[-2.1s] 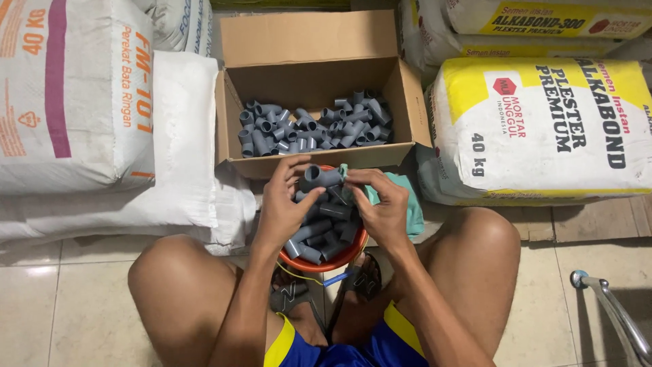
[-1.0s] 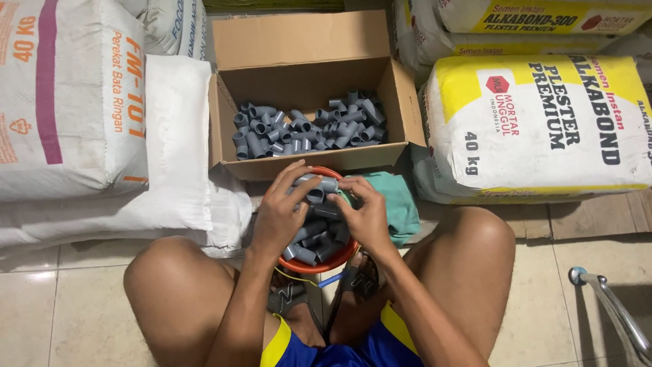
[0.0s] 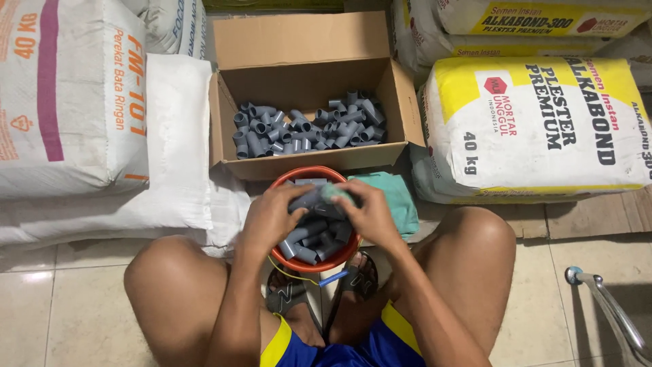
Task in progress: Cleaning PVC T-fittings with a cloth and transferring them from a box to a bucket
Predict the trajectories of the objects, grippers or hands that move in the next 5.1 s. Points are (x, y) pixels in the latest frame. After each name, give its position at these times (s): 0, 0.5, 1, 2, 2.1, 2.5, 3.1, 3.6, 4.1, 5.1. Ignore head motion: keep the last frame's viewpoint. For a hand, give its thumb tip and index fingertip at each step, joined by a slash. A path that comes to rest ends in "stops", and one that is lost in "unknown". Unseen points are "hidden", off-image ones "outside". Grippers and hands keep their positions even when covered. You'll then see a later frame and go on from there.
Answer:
green cloth: (389, 202) (399, 206) (396, 205) (389, 205) (389, 203) (398, 205) (376, 189) (389, 205) (388, 207) (373, 199)
gray PVC T-fitting: (311, 198) (305, 166) (316, 179) (311, 180) (311, 187) (316, 186) (278, 158) (309, 185) (306, 188) (318, 198)
left hand: (304, 212)/(311, 189) (311, 177)/(296, 155) (325, 191)/(307, 169) (310, 190)/(309, 169) (311, 196)/(314, 176) (304, 208)/(312, 175) (293, 177)/(282, 154) (311, 202)/(314, 183) (309, 207)/(308, 193) (308, 195)/(320, 177)
right hand: (335, 200)/(330, 190) (351, 185)/(358, 167) (337, 197)/(336, 187) (326, 199)/(330, 182) (328, 201)/(328, 185) (339, 189)/(337, 176) (374, 172)/(380, 157) (334, 200)/(333, 192) (326, 203)/(326, 191) (361, 189)/(357, 191)

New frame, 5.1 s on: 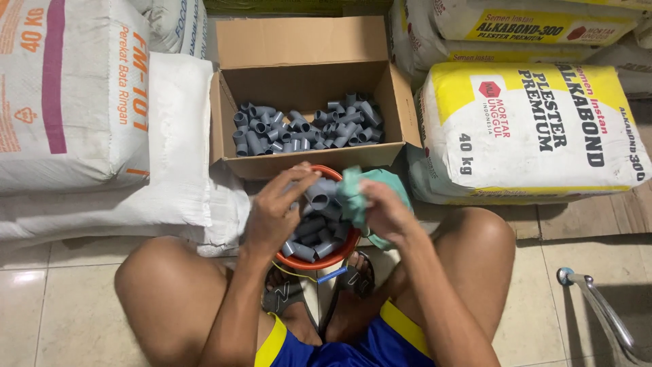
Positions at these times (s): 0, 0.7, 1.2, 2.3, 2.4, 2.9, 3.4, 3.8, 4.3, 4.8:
green cloth: (373, 196) (389, 204) (380, 200) (383, 191) (383, 191) (379, 203) (390, 200) (379, 198) (383, 195) (387, 195)
gray PVC T-fitting: (320, 193) (270, 188) (291, 187) (286, 187) stops
gray PVC T-fitting: hidden hidden hidden hidden hidden hidden (282, 135) (325, 272) (307, 240) (315, 233)
left hand: (310, 189)/(322, 171) (273, 202)/(263, 185) (308, 188)/(313, 177) (301, 125)/(308, 114) (302, 129)/(310, 117) (298, 138)/(297, 139) (289, 148)/(278, 129) (323, 282)/(319, 258) (307, 246)/(300, 230) (310, 245)/(315, 225)
right hand: (362, 185)/(357, 188) (415, 188)/(417, 183) (379, 203)/(376, 196) (386, 197)/(382, 194) (384, 197)/(382, 194) (377, 203)/(379, 202) (415, 188)/(414, 181) (360, 242)/(363, 233) (342, 215)/(343, 204) (354, 222)/(354, 208)

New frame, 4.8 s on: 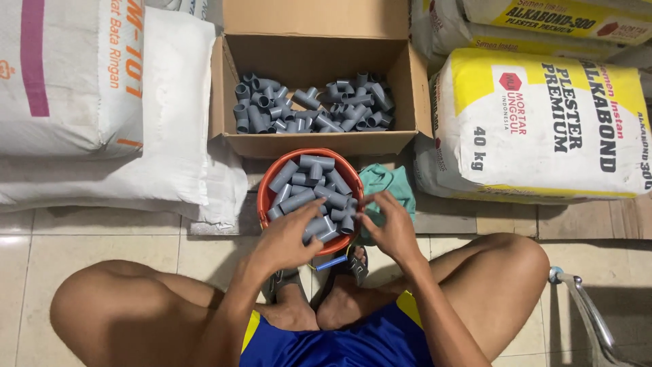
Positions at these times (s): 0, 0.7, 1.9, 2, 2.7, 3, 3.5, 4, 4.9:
green cloth: (387, 190) (387, 190) (387, 190) (387, 190) (387, 190) (387, 190) (387, 190) (391, 201) (383, 206)
gray PVC T-fitting: (319, 227) (331, 213) hidden hidden hidden hidden hidden (301, 237) (328, 233)
left hand: (314, 240)/(319, 219) (326, 220)/(338, 197) (336, 198)/(341, 183) (334, 198)/(336, 183) (338, 195)/(342, 178) (320, 216)/(327, 198) (332, 215)/(334, 200) (305, 245)/(301, 221) (330, 252)/(320, 242)
right hand: (359, 218)/(360, 204) (356, 233)/(360, 221) (351, 234)/(360, 219) (351, 233)/(360, 219) (347, 233)/(361, 218) (357, 229)/(370, 213) (347, 226)/(357, 212) (363, 265)/(364, 240) (340, 223)/(338, 218)

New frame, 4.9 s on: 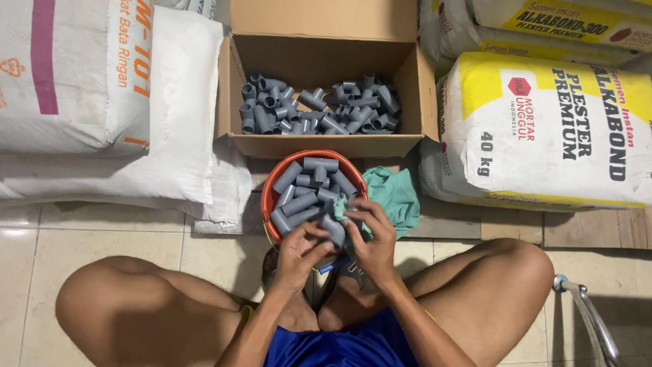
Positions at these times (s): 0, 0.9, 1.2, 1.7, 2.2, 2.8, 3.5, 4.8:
green cloth: (389, 201) (395, 197) (400, 198) (402, 193) (407, 196) (408, 199) (408, 201) (411, 195)
gray PVC T-fitting: (333, 228) (323, 222) (329, 227) (324, 180) (333, 174) (331, 178) (333, 176) (337, 178)
left hand: (335, 247)/(325, 238) (329, 239)/(317, 206) (341, 241)/(329, 206) (330, 189)/(320, 157) (348, 182)/(336, 149) (343, 186)/(330, 155) (343, 185)/(330, 152) (350, 188)/(338, 154)
right hand: (345, 218)/(342, 213) (337, 236)/(333, 229) (338, 226)/(332, 216) (337, 204)/(336, 196) (346, 174)/(339, 163) (346, 182)/(335, 170) (349, 185)/(341, 177) (351, 179)/(345, 170)

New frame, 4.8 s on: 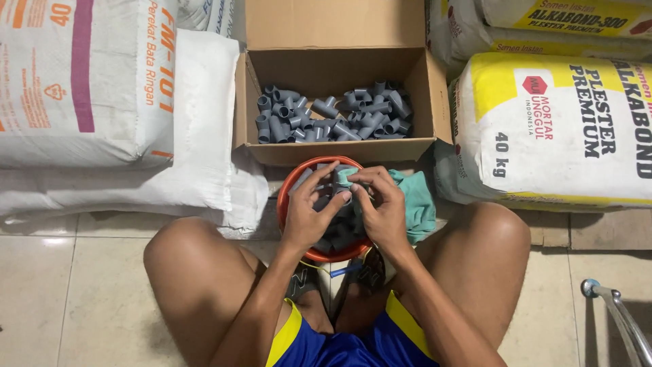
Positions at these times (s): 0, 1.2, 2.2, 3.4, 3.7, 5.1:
gray PVC T-fitting: (339, 187) (338, 187) (339, 185) (340, 184) (328, 178) (341, 184)
left hand: (352, 196)/(340, 164) (346, 194)/(335, 163) (351, 201)/(337, 163) (353, 205)/(331, 167) (345, 193)/(324, 166) (350, 199)/(340, 166)

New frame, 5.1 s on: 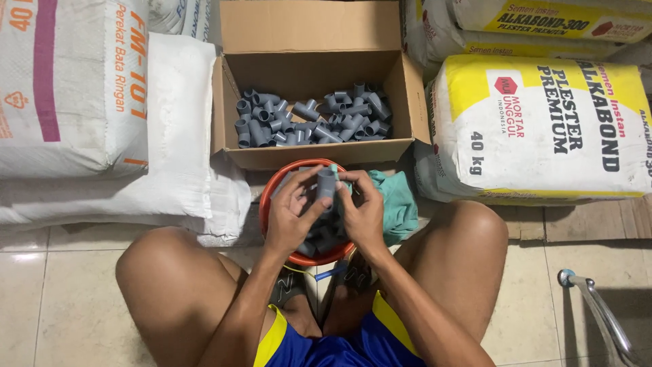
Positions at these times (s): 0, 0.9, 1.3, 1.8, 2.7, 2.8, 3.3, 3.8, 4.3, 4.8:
gray PVC T-fitting: (326, 187) (314, 181) (314, 181) (325, 188) (331, 194) (326, 188) (318, 191) (313, 179) (315, 176) (325, 188)
left hand: (335, 201)/(324, 168) (321, 192)/(308, 163) (321, 191)/(304, 166) (336, 201)/(314, 178) (343, 211)/(323, 184) (336, 204)/(318, 178) (333, 197)/(323, 167) (320, 187)/(308, 161) (322, 189)/(307, 160) (338, 201)/(321, 172)
right hand: (338, 185)/(335, 176) (330, 194)/(324, 173) (331, 195)/(324, 172) (338, 191)/(329, 170) (341, 190)/(326, 175) (339, 190)/(328, 174) (330, 193)/(319, 184) (327, 196)/(318, 180) (327, 201)/(327, 191) (337, 187)/(333, 171)

